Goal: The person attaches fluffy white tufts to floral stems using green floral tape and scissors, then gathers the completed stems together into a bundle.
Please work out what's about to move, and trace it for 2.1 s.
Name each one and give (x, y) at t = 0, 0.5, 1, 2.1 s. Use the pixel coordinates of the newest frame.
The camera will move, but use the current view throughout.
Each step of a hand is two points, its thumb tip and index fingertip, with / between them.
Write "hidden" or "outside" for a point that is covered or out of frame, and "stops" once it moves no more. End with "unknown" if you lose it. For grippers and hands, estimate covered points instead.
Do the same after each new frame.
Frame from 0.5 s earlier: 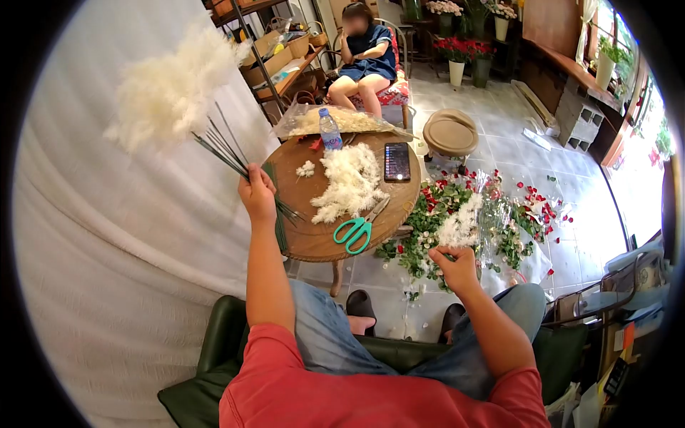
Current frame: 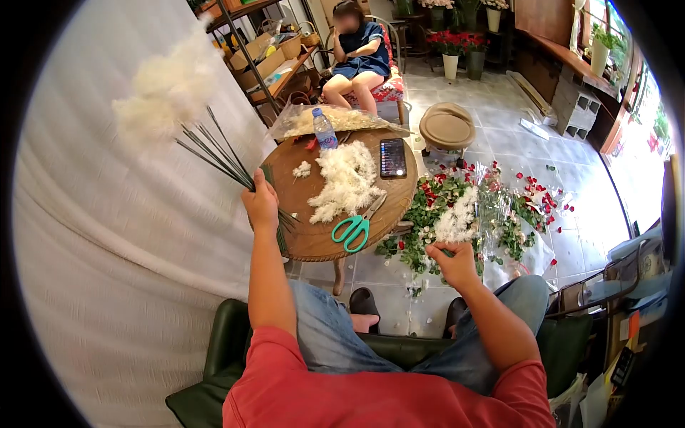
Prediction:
bundle of green stems with fluffy white tufts: (197, 126) (222, 111) (251, 111) (295, 163)
left hand: (255, 169)/(267, 194) (278, 180)/(283, 199) (289, 186)/(291, 200) (267, 225)/(259, 227)

